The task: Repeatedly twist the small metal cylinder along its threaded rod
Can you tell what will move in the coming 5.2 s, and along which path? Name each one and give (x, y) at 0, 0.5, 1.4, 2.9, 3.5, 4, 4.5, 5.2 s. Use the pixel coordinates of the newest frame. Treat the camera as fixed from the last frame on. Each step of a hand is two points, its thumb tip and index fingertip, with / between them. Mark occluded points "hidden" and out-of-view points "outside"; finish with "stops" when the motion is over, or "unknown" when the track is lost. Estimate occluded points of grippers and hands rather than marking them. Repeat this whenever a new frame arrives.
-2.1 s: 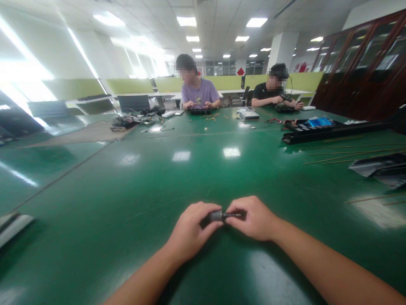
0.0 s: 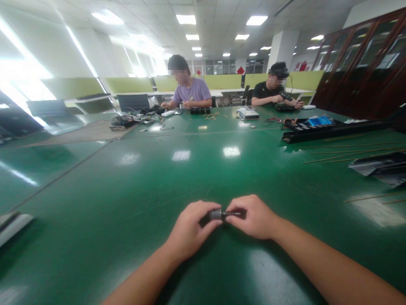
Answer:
small metal cylinder on threaded rod: (218, 214) (218, 215) (217, 213) (214, 209) (213, 208) (213, 208) (212, 207) (198, 194)
left hand: (219, 221)/(220, 210) (218, 220)/(220, 210) (216, 219)/(217, 207) (213, 216)/(214, 204) (212, 215)/(213, 203) (212, 214)/(213, 203) (212, 213)/(213, 202) (202, 199)/(200, 187)
right hand: (229, 220)/(228, 219) (229, 219)/(228, 219) (229, 218)/(228, 216) (231, 214)/(230, 212) (232, 212)/(231, 211) (233, 211)/(232, 210) (233, 210)/(232, 209) (232, 213)/(232, 210)

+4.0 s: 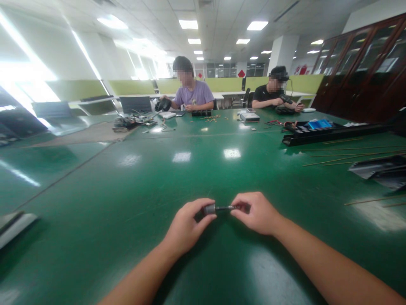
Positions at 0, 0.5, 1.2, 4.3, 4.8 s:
small metal cylinder on threaded rod: (213, 209) (213, 208) (199, 195) hidden hidden
left hand: (213, 216)/(214, 204) (212, 215)/(213, 203) (203, 201)/(201, 189) unknown
right hand: (233, 213)/(232, 212) (234, 211)/(233, 210) (232, 214)/(232, 212) (225, 230)/(219, 224) (226, 231)/(219, 224)

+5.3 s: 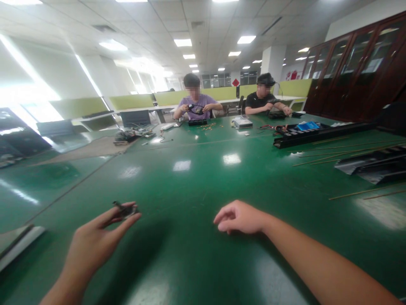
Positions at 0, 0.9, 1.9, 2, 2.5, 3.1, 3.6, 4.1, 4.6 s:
right hand: (219, 230)/(214, 225) (223, 229)/(218, 213) (224, 225)/(218, 219) stops

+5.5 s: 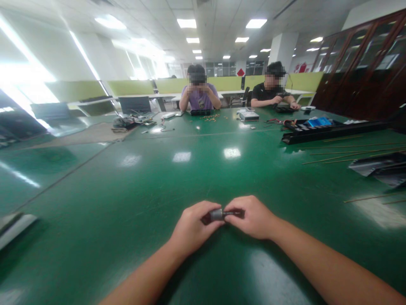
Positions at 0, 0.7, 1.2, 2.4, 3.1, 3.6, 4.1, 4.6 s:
small metal cylinder on threaded rod: (218, 214) (218, 213) (217, 214) (216, 212) (215, 210) (214, 209) stops
left hand: (222, 221)/(222, 211) (221, 220)/(221, 211) (220, 220)/(221, 210) (218, 218)/(219, 208) (216, 217)/(218, 206) (215, 215)/(216, 204) stops
right hand: (228, 218)/(224, 217) (228, 217)/(224, 217) (229, 217)/(225, 216) (230, 216)/(227, 214) (231, 215)/(228, 213) (232, 213)/(230, 211) stops

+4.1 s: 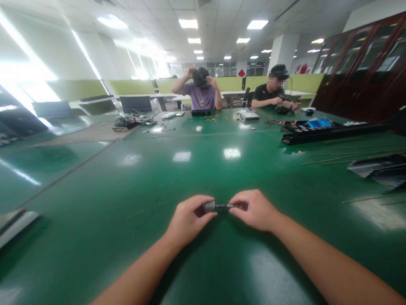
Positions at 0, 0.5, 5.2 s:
right hand: (232, 210)/(230, 209) (232, 210)/(230, 209) (223, 240)/(215, 229)

